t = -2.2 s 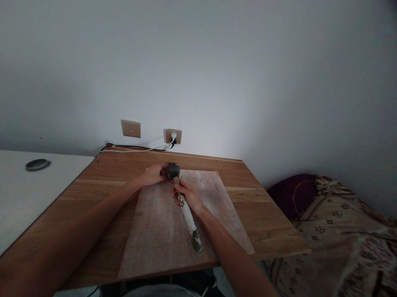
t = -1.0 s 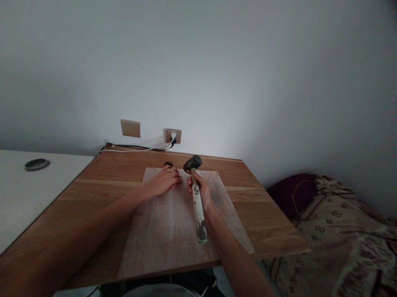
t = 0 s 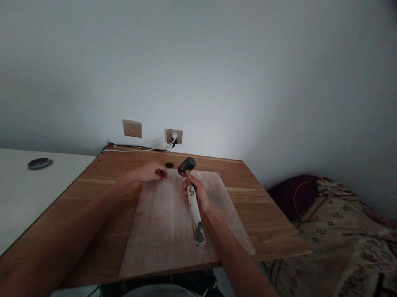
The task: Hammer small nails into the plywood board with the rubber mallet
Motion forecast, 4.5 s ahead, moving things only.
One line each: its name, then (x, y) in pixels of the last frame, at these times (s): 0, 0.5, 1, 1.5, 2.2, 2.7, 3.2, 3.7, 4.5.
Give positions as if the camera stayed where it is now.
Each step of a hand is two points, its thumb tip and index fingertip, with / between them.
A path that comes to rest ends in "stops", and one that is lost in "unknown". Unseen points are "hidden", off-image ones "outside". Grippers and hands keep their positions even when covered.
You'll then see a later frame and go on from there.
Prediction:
rubber mallet with black head and white handle: (192, 200) (180, 203) (178, 202) (177, 204) (196, 199) (200, 210) (191, 198) stops
plywood board: (185, 214) (185, 214) (185, 214) (185, 214) (185, 214) (185, 214) (185, 217) (244, 213) (226, 212)
left hand: (163, 179)/(165, 179) (165, 180)/(170, 174) (164, 179)/(169, 174) (164, 180)/(171, 173) (160, 179)/(166, 169) (147, 183)/(158, 171) (150, 186)/(161, 168) (206, 187)/(203, 174) (201, 193)/(192, 192)
right hand: (189, 176)/(182, 176) (171, 179)/(168, 181) (172, 180)/(169, 180) (169, 181)/(167, 182) (196, 181)/(197, 176) (207, 204)/(203, 204) (214, 241)/(211, 227) (274, 233)/(272, 222) (289, 247)/(281, 236)

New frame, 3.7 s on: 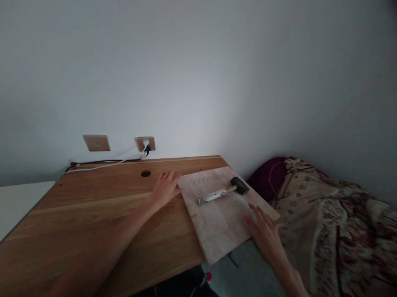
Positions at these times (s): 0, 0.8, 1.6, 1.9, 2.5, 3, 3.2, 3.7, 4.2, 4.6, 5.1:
rubber mallet with black head and white handle: (223, 192) (223, 192) (169, 200) (174, 215) (183, 210) stops
plywood board: (221, 206) (206, 210) (168, 217) stops
left hand: (183, 189)/(181, 177) (179, 197)/(171, 198) (144, 185)/(151, 183) (143, 186)/(150, 186) (150, 177)/(152, 177) (149, 166)/(149, 170) (154, 180)/(151, 182) (154, 169)/(150, 177) (158, 183)/(156, 184) (159, 175)/(155, 181) (163, 181)/(163, 181)
right hand: (248, 218)/(247, 208) (262, 228)/(257, 219) (161, 209)/(156, 200) (165, 218)/(168, 217) (189, 180)/(189, 180) (187, 170)/(188, 172) (188, 163)/(191, 168) (180, 177)/(185, 180) (185, 163)/(187, 168) (176, 175)/(180, 180) (180, 167)/(178, 174)

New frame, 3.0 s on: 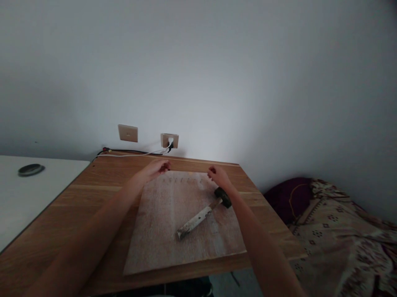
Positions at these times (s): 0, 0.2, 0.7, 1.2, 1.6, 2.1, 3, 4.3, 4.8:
bunch of small nails: (185, 181) (185, 181) (185, 181) hidden hidden hidden (183, 181) (183, 199) (183, 199)
left hand: (171, 162)/(171, 166) (174, 176)/(170, 177) (175, 166)/(171, 173) (177, 180)/(175, 180) (179, 172)/(175, 177) (182, 179)/(182, 179) (184, 169)/(186, 174) (157, 200)/(152, 195) (136, 220)/(132, 210)
right hand: (207, 172)/(207, 175) (209, 166)/(211, 171) (198, 179)/(202, 182) (205, 165)/(208, 170) (195, 176)/(198, 181) (200, 169)/(197, 175) (184, 171)/(182, 172) (243, 236)/(240, 227) (232, 240)/(230, 232)

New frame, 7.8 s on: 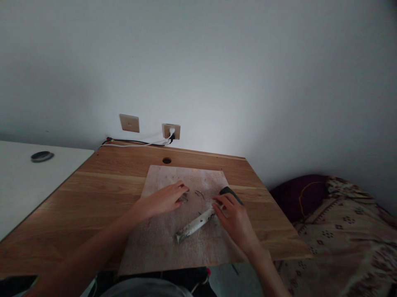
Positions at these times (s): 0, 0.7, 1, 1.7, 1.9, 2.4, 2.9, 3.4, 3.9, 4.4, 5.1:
rubber mallet with black head and white handle: (208, 213) (208, 213) (208, 213) (208, 213) (208, 213) (208, 213) (210, 214) (241, 239) (236, 218) (235, 217) (229, 206)
bunch of small nails: (192, 196) (196, 204) (195, 204) (192, 202) stops
left hand: (180, 202)/(187, 195) (186, 203)/(189, 208) (186, 204)/(190, 210) (187, 201)/(193, 206) (186, 198)/(190, 203) (189, 198)/(194, 201) (193, 192)/(196, 194) (210, 177)/(214, 176) (210, 179)/(214, 179) (212, 180)/(214, 180) (211, 181)/(217, 174)
right hand: (214, 206)/(210, 201) (197, 216)/(196, 202) (200, 213)/(195, 210) (197, 200)/(190, 198) (202, 192)/(197, 190) (228, 217)/(226, 218) (216, 216)/(213, 208) (232, 214)/(233, 214) (229, 202)/(234, 198) (225, 192)/(225, 197) (225, 180)/(223, 183)

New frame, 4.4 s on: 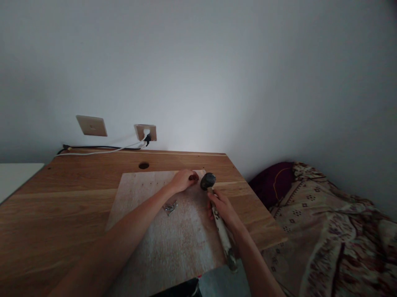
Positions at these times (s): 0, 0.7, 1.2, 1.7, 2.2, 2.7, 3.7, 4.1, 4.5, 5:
rubber mallet with black head and white handle: (218, 218) (211, 207) (210, 208) stops
left hand: (195, 181)/(197, 181) (194, 182)/(199, 174) stops
right hand: (207, 193)/(208, 197) (206, 181)/(205, 184) (204, 184)/(203, 186) (203, 185)/(200, 186) stops

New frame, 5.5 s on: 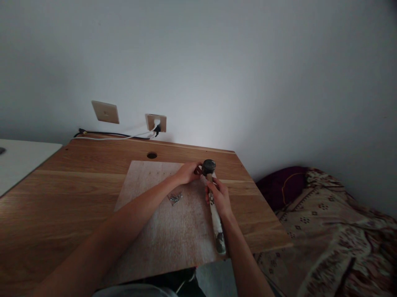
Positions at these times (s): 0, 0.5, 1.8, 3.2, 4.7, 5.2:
left hand: (197, 176)/(205, 168) (197, 176)/(205, 169) (201, 169)/(204, 165) (179, 198)/(183, 196) (181, 191)/(183, 196) (182, 191)/(184, 196)

